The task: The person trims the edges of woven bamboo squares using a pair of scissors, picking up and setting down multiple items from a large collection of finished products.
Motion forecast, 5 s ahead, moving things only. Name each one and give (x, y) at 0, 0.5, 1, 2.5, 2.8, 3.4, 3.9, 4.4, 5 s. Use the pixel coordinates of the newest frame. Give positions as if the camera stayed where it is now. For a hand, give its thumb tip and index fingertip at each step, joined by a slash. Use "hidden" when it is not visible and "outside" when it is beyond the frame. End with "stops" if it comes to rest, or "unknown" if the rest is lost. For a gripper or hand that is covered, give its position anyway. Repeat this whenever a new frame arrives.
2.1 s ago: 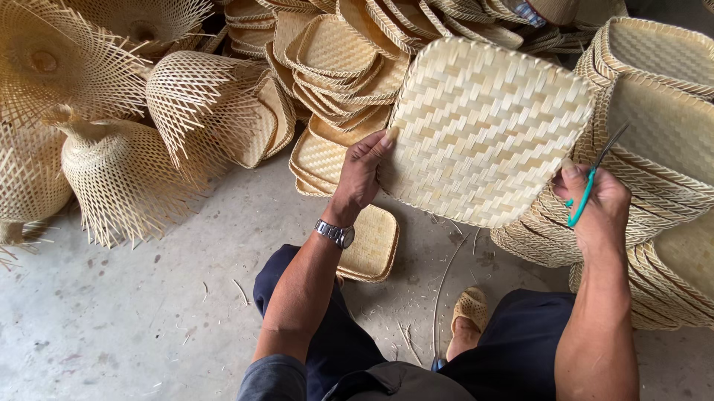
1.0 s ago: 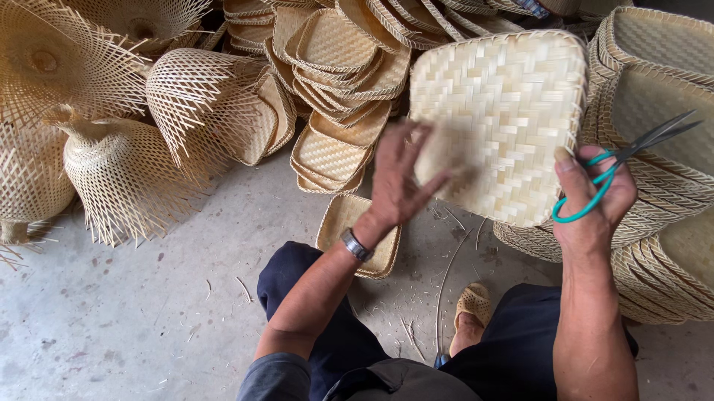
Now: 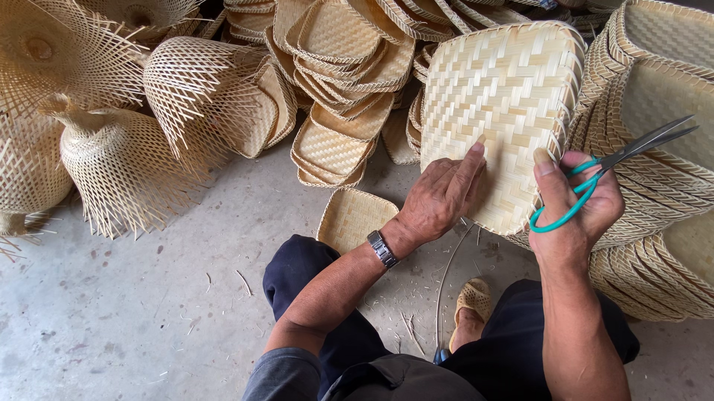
scissors with teal handles: (602, 166) (623, 165) (620, 168) (625, 178) (648, 183) (653, 166) (520, 191) (495, 216) (583, 134)
square woven bamboo tray: (499, 126) (508, 124) (500, 128) (508, 120) (525, 114) (519, 112) (469, 79) (448, 70) (502, 92)
left hand: (476, 181)/(476, 142) (464, 181)/(463, 142) (458, 167)/(471, 140) (472, 188)/(482, 154) (433, 152)/(433, 131) (385, 116)/(404, 112) (364, 111)/(380, 100) (351, 111)/(367, 100) (410, 136)/(415, 113)
right hand: (542, 163)/(558, 166) (562, 162)/(579, 162) (561, 165)/(569, 168) (564, 173)/(572, 171) (596, 174)/(590, 170) (608, 168)/(602, 149) (505, 196)/(521, 204) (469, 222)/(474, 218) (541, 144)/(551, 145)

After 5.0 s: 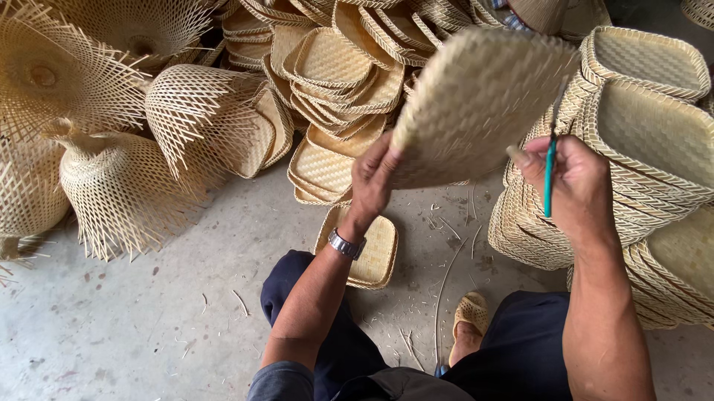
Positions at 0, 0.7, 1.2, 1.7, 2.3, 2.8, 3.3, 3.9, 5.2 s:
scissors with teal handles: (552, 145) (600, 171) outside outside outside outside (691, 358) (629, 285) (525, 176)
square woven bamboo tray: (480, 109) (485, 112) outside outside outside (707, 247) (669, 243) stops
square woven bamboo tray: (364, 246) (364, 246) (364, 246) (364, 246) (364, 246) (364, 246) (351, 247) (361, 242) (456, 125)
square woven bamboo tray: (361, 255) (361, 255) (361, 255) (361, 255) (361, 255) (361, 255) (351, 254) (362, 248) (398, 270)
left hand: (397, 151)/(401, 130) (463, 218)/(483, 197) (437, 200)/(453, 174) (427, 230)/(434, 214) (410, 243)/(415, 228) (372, 276)/(373, 251) (368, 304)/(362, 276) (385, 264)/(384, 255) (332, 150)/(344, 134)
right hand: (517, 155)/(525, 156) (572, 168)/(570, 183) outside outside outside outside (673, 344)/(663, 348) (602, 270)/(615, 263) (500, 174)/(502, 166)

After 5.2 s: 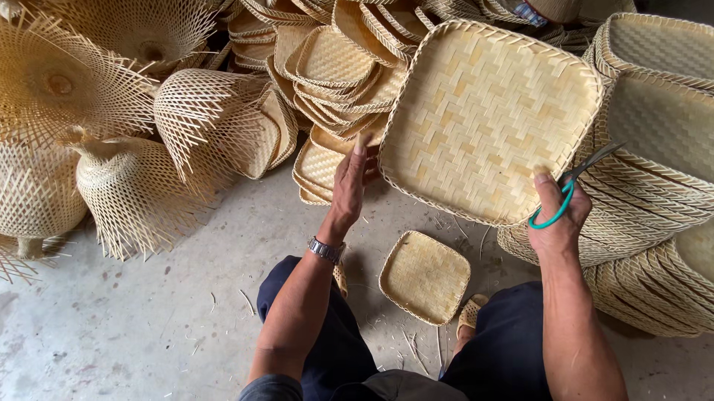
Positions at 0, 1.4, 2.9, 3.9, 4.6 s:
scissors with teal handles: (569, 180) (526, 193) (607, 196) (504, 192) (560, 198)
square woven bamboo tray: (491, 124) (455, 96) (484, 167) (449, 170) (454, 140)
left hand: (357, 151)/(369, 134) (358, 146)/(376, 133) (386, 159)/(378, 134) (401, 181)/(412, 160) (370, 151)/(374, 142)
right hand: (540, 177)/(542, 169) (503, 195)/(520, 208) (567, 192)/(570, 197) (487, 207)/(523, 200) (543, 188)/(535, 196)

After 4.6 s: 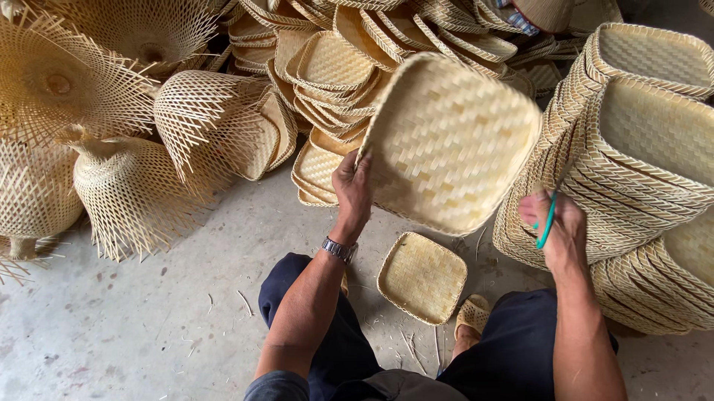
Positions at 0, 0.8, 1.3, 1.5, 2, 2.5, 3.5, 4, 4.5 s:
scissors with teal handles: (553, 200) (556, 191) (564, 191) (578, 191) (584, 188) (571, 189) stops
square woven bamboo tray: (451, 145) (468, 123) (474, 119) (473, 130) (476, 139) (462, 126) (465, 137) (464, 145) (469, 149)
left hand: (369, 155)/(372, 147) (368, 153)/(386, 152) (376, 154)/(380, 138) (403, 171)/(379, 131) (442, 210)/(449, 191) (376, 159)/(385, 148) (364, 152)/(372, 143) (367, 153)/(374, 144) (375, 158)/(382, 143)
right hand: (537, 191)/(530, 199) (524, 195)/(531, 197) (533, 193)/(538, 192) (548, 190)/(551, 190) (570, 186)/(551, 185) (550, 178)/(548, 185) (545, 190)/(549, 210) (545, 188)/(543, 189) (545, 185)/(544, 181)

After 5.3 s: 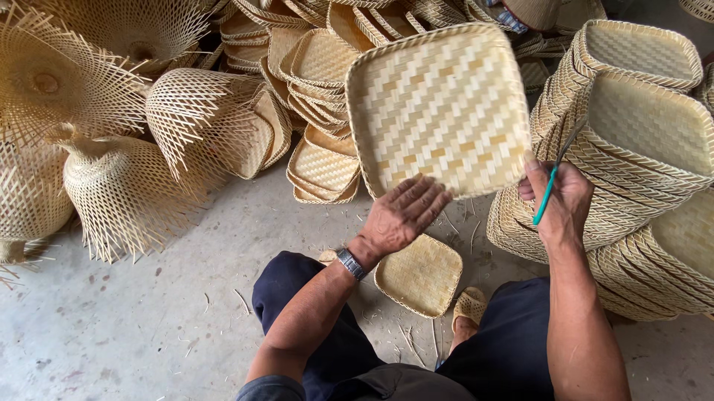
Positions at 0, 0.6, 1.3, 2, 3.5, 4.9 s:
scissors with teal handles: (554, 172) (563, 182) outside outside (687, 388) (551, 125)
square woven bamboo tray: (440, 114) (470, 126) outside outside outside hidden
square woven bamboo tray: (418, 275) (418, 275) (418, 275) (418, 275) (422, 265) (505, 123)
left hand: (429, 214)/(448, 192) (456, 237)/(474, 208) (431, 234)/(443, 209) (385, 285)/(379, 261) (384, 260)/(381, 262) (265, 115)/(261, 113)
right hand: (531, 163)/(532, 174) (553, 179)/(562, 193) outside outside (663, 365)/(671, 381) (545, 121)/(551, 131)

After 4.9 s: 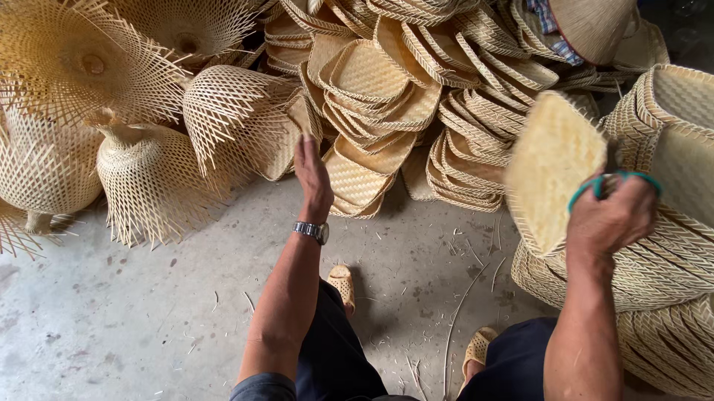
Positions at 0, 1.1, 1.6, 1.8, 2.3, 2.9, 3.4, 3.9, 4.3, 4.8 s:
scissors with teal handles: (610, 184) (614, 196) (579, 213) (584, 219) (593, 223) (601, 197) (452, 203) (461, 204) (438, 214) (443, 208)
square woven bamboo tray: (556, 173) (496, 181) (471, 201) (471, 206) (478, 212) (469, 213) (473, 186) (466, 177) (470, 180) (468, 170)
left hand: (307, 136)/(302, 131) (419, 165)/(419, 140) (423, 167)/(419, 132) (421, 170)/(419, 136) (409, 161)/(403, 132) (391, 146)/(396, 165) (402, 154)/(412, 159) (393, 152)/(407, 162) (394, 156)/(404, 165) (386, 155)/(402, 159)
right hand: (603, 178)/(609, 190) (588, 185)/(589, 195) (550, 201)/(563, 213) (550, 212)/(566, 221) (568, 212)/(583, 221) (570, 195)/(591, 205) (456, 214)/(466, 222) (444, 214)/(448, 224) (434, 221)/(437, 228) (434, 217)/(440, 224)

